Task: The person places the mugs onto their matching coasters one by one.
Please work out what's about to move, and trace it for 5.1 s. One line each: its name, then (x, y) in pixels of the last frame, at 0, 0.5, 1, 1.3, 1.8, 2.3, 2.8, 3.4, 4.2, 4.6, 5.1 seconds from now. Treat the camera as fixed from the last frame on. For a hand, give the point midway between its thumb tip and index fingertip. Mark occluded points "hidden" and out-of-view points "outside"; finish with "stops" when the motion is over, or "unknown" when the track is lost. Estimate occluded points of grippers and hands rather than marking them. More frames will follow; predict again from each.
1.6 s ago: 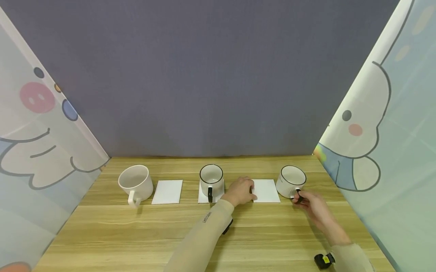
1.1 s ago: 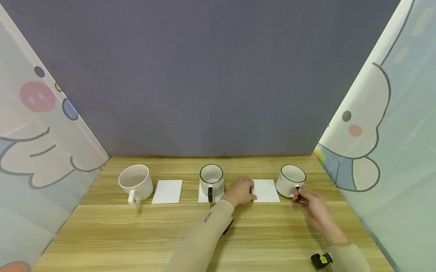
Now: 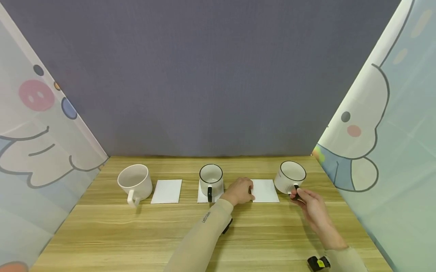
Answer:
white mug with black rim and handle: (290, 178) (287, 176) (282, 176) (279, 177) (274, 178) (270, 180) stops
left hand: (254, 199) (254, 199) (255, 199) (254, 199) (254, 199) (254, 199) (254, 199) (254, 199) (256, 191) (255, 192) (251, 191)
right hand: (297, 193) (294, 192) (288, 192) (285, 193) (279, 195) (274, 195) (271, 195) (271, 199) stops

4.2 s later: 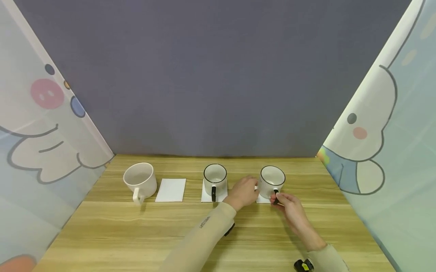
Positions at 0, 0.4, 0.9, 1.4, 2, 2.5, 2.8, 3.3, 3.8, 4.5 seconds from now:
left hand: (259, 192) (259, 192) (255, 191) (243, 189) (226, 188) (211, 190) (202, 185) (187, 179) (172, 176) (150, 178)

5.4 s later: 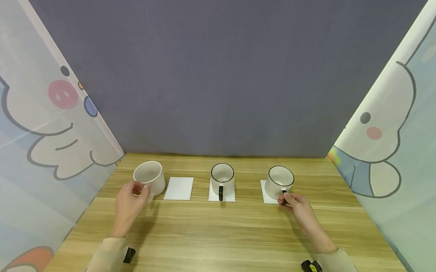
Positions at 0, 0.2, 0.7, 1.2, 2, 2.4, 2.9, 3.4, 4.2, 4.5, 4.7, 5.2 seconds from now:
right hand: (285, 200) (285, 200) (285, 200) (285, 201) (290, 195) (279, 189) (263, 182) (249, 174) (230, 170) (221, 168) (215, 166) (202, 163)

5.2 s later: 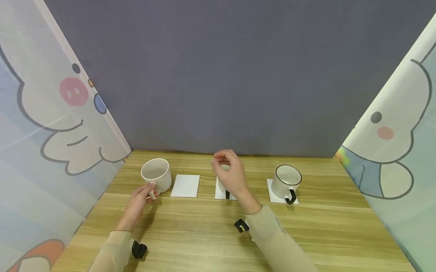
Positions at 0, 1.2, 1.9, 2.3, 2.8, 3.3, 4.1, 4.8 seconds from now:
right hand: (210, 161) (189, 169) (189, 182) (192, 190) (196, 195) stops

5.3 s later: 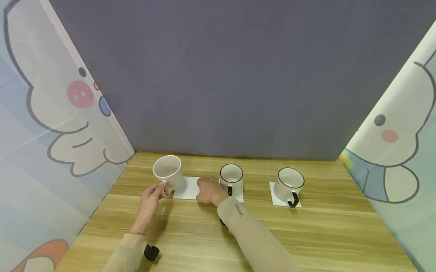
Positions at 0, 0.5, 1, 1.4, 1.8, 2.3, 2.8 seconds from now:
large plain white mug: (169, 173) (177, 173) (182, 176) stops
left hand: (162, 189) (170, 190) (175, 191) (177, 192) stops

